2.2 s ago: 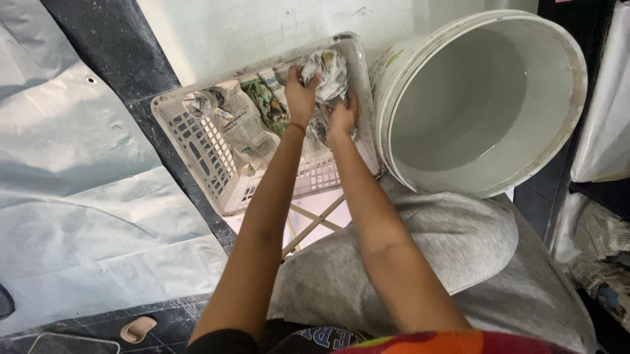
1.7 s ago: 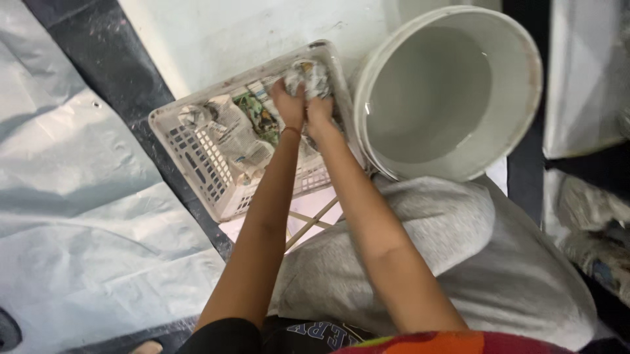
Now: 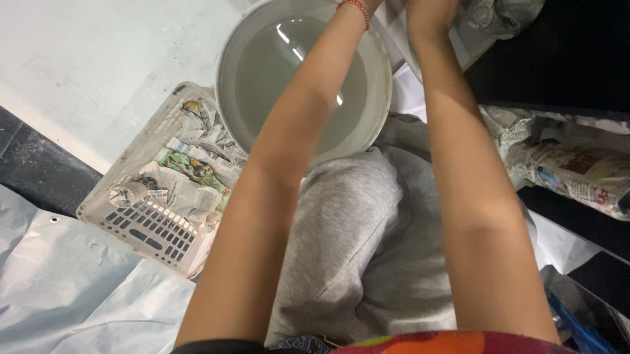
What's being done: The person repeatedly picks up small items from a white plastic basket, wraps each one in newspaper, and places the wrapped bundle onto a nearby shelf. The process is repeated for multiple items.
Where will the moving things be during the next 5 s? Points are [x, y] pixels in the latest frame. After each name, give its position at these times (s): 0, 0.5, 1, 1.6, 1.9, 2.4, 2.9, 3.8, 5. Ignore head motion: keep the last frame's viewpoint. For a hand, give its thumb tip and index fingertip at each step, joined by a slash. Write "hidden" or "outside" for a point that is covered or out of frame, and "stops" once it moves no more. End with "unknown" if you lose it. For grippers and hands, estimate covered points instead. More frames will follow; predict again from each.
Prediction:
crumpled newspaper wrap with brown patch: hidden [337, 45] [199, 136] [214, 117] [214, 117] [214, 117] [210, 115] [216, 112] [216, 112]

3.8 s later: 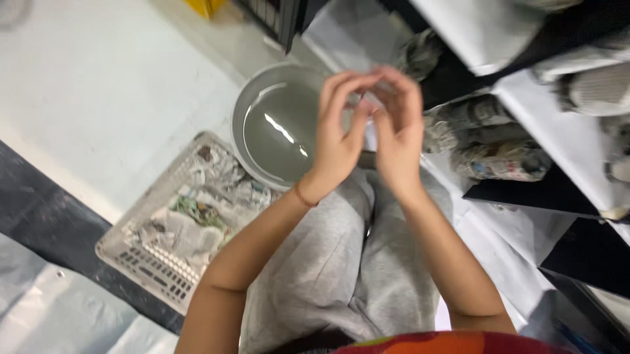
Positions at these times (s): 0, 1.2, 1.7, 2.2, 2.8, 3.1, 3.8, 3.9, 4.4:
large bowl-shaped newspaper wrap: hidden outside outside [327, 79] [233, 176] [204, 218] [210, 226] [212, 224] [225, 222]
left hand: [363, 100]/[367, 81] outside unknown
right hand: [378, 102]/[382, 75] outside outside/[387, 4] [369, 108]/[356, 113] [256, 167]/[249, 158] [208, 198]/[199, 183] [214, 212]/[217, 206] [216, 213]/[220, 204] [234, 208]/[232, 203]

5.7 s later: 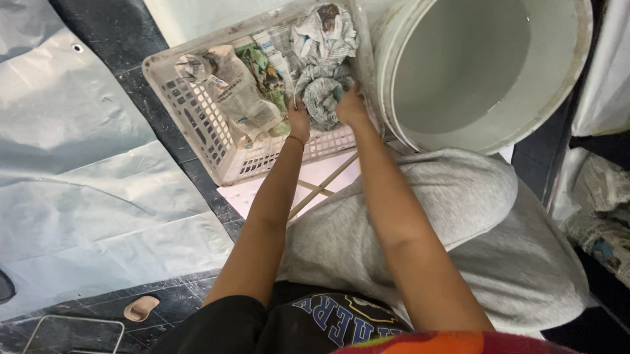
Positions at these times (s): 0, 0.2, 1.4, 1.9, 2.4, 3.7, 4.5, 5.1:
crumpled newsprint bundle: [602, 183] [602, 183] [619, 137] [597, 130] [614, 138] [347, 102] [350, 104] [361, 107]
left hand: [298, 92]/[293, 90] [303, 90]/[292, 91] [572, 145]/[618, 127] [582, 119]/[604, 113] [604, 152]/outside [348, 138]/[357, 121] [359, 110]/[367, 100] [365, 108]/[368, 96]
right hand: [340, 107]/[360, 82] [339, 111]/[349, 87] [601, 165]/[619, 161] [595, 147]/[611, 151] [618, 154]/[597, 148] [372, 126]/[376, 87] [378, 109]/[380, 89] [385, 108]/[378, 95]

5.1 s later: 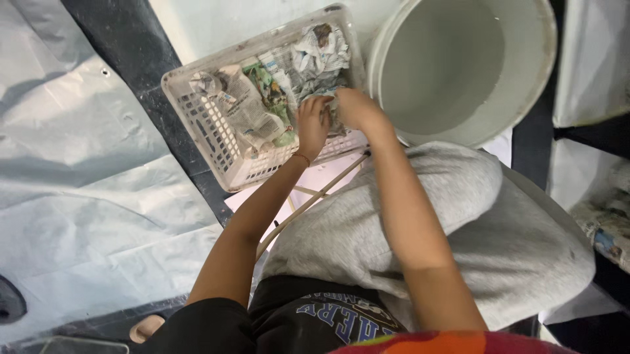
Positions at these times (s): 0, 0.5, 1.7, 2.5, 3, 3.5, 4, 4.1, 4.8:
crumpled newspaper wrap with blue lettering: hidden outside outside [386, 123] [337, 121] [338, 116] [341, 109] stops
left hand: [328, 110]/[330, 98] [455, 116]/[461, 95] outside [387, 150]/[392, 123] [331, 157]/[327, 137] [335, 121]/[334, 125] [339, 116]/[325, 107] [343, 117]/[327, 104] [343, 131]/[345, 121]
right hand: [344, 108]/[338, 97] [469, 127]/[479, 95] outside [400, 111]/[396, 87] [362, 123]/[352, 99] [362, 114]/[346, 100] [360, 120]/[366, 101] [361, 119]/[366, 99] [357, 121]/[362, 99]

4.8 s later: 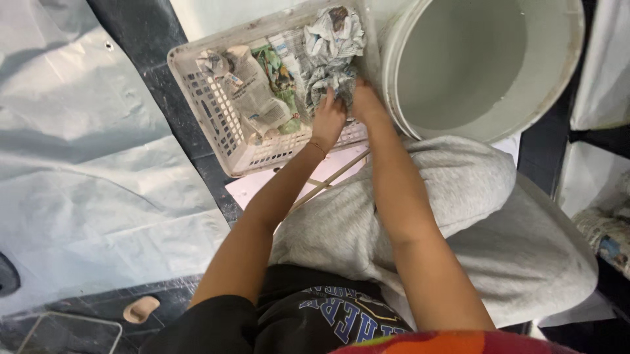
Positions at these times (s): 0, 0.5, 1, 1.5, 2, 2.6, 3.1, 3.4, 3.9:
glass wrapped in red and blue printed newspaper: [605, 241] [605, 241] [605, 241] outside outside [450, 223] [280, 121] [295, 110] [293, 121]
left hand: [335, 113]/[339, 102] [419, 119]/[423, 90] [593, 238]/outside [621, 206]/outside outside [467, 312]/[590, 309] [290, 153]/[265, 108] [301, 135]/[280, 104] [303, 141]/[281, 108]
right hand: [351, 103]/[357, 80] [401, 121]/[409, 95] outside [617, 209]/outside outside [483, 337]/[486, 327] [295, 148]/[289, 146] [305, 130]/[302, 129] [303, 141]/[294, 135]

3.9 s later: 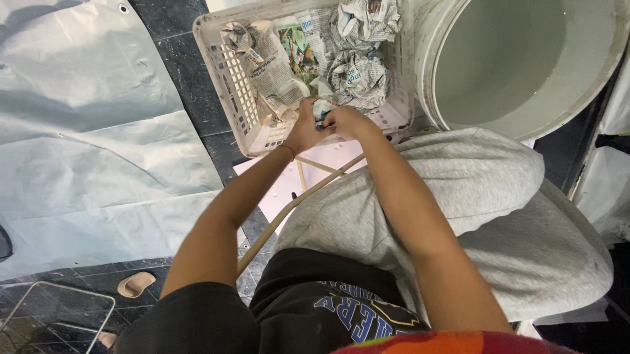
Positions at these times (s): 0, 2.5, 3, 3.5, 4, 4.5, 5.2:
glass wrapped in red and blue printed newspaper: [323, 111] [339, 82] stops
glass wrapped in grey newspaper: hidden hidden outside outside [312, 126] [298, 115] [302, 115]

